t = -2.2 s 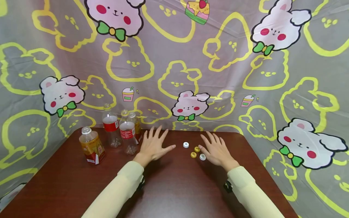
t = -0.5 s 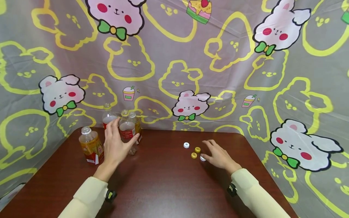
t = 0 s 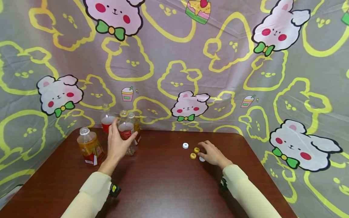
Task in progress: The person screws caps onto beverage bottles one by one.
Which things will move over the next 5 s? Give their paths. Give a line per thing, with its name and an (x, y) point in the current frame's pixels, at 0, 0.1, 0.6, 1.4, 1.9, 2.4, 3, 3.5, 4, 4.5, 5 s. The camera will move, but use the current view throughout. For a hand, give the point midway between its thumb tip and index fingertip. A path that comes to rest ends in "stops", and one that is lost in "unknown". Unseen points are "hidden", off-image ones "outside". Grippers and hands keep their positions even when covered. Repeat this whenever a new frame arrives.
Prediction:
small clear cola bottle with red label: (127, 134) (127, 134) (127, 133) (131, 134) (134, 135) (137, 137) (142, 139) (144, 144) (146, 149) (148, 155) (149, 158)
yellow bottle cap: (196, 150) (196, 150) (197, 149) (198, 149) (202, 148) (203, 145) (203, 143) (199, 144) (193, 149) (185, 153) (178, 155)
left hand: (126, 125) (126, 125) (127, 125) (132, 126) (136, 128) (140, 131) (146, 135) (150, 140) (153, 146) (157, 153) (159, 157)
right hand: (198, 149) (197, 149) (193, 150) (196, 150) (200, 149) (202, 146) (202, 143) (197, 146) (190, 151) (182, 154) (177, 157)

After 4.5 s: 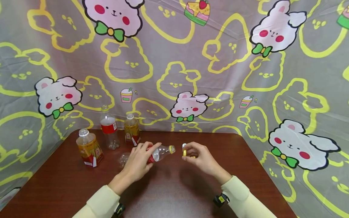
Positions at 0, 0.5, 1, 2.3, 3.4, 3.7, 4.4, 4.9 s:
small clear cola bottle with red label: (148, 156) (149, 159) (150, 161) (152, 163) stops
yellow bottle cap: (185, 153) (179, 155) (178, 156) (177, 160) stops
left hand: (157, 153) (159, 158) (160, 160) (161, 163) stops
right hand: (182, 155) (177, 157) (177, 159) (176, 163) (176, 162) (175, 162) (176, 163) (180, 160)

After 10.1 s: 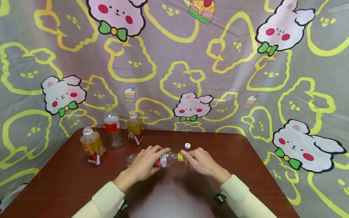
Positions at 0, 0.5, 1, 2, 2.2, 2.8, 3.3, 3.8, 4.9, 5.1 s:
small clear cola bottle with red label: (156, 160) (155, 160) (154, 161) (153, 163) (154, 162) (154, 160) (155, 160) (156, 155) (158, 126) (159, 124)
yellow bottle cap: (181, 157) (180, 157) (178, 158) (177, 161) (178, 159) (179, 157) (179, 156) (178, 148) (159, 105) (159, 103)
left hand: (166, 160) (164, 160) (163, 161) (163, 163) (164, 162) (165, 161) (164, 160) (165, 154) (160, 118) (160, 115)
right hand: (184, 160) (178, 159) (177, 162) (176, 165) (176, 163) (177, 160) (178, 159) (184, 153) (193, 155) (193, 156)

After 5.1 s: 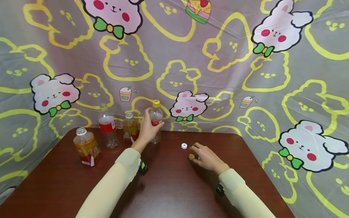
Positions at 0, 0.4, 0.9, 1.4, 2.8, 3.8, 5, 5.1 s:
large clear cola bottle with red label: (107, 128) (107, 128) (107, 128) (107, 128) (107, 128) (112, 127) (143, 141) (144, 144)
yellow bottle cap: (191, 157) (191, 157) (190, 158) (189, 157) (191, 152) (194, 148) (190, 149) (189, 149)
left hand: (157, 115) (156, 113) (155, 112) (154, 111) (110, 114) (111, 119) (148, 137) (151, 140)

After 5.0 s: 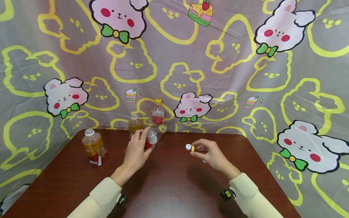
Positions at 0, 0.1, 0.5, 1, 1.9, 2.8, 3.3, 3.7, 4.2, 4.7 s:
large clear cola bottle with red label: (147, 140) (149, 143) (155, 152) (157, 157) (158, 160) stops
yellow bottle cap: (193, 148) (192, 149) (188, 150) (186, 152) (184, 155) (185, 156) (183, 154) (182, 154) (183, 155) (184, 157)
left hand: (152, 137) (155, 140) (162, 151) (165, 156) (167, 159) stops
right hand: (191, 151) (190, 152) (187, 152) (184, 154) (183, 158) (185, 157) (184, 151) (182, 156) stops

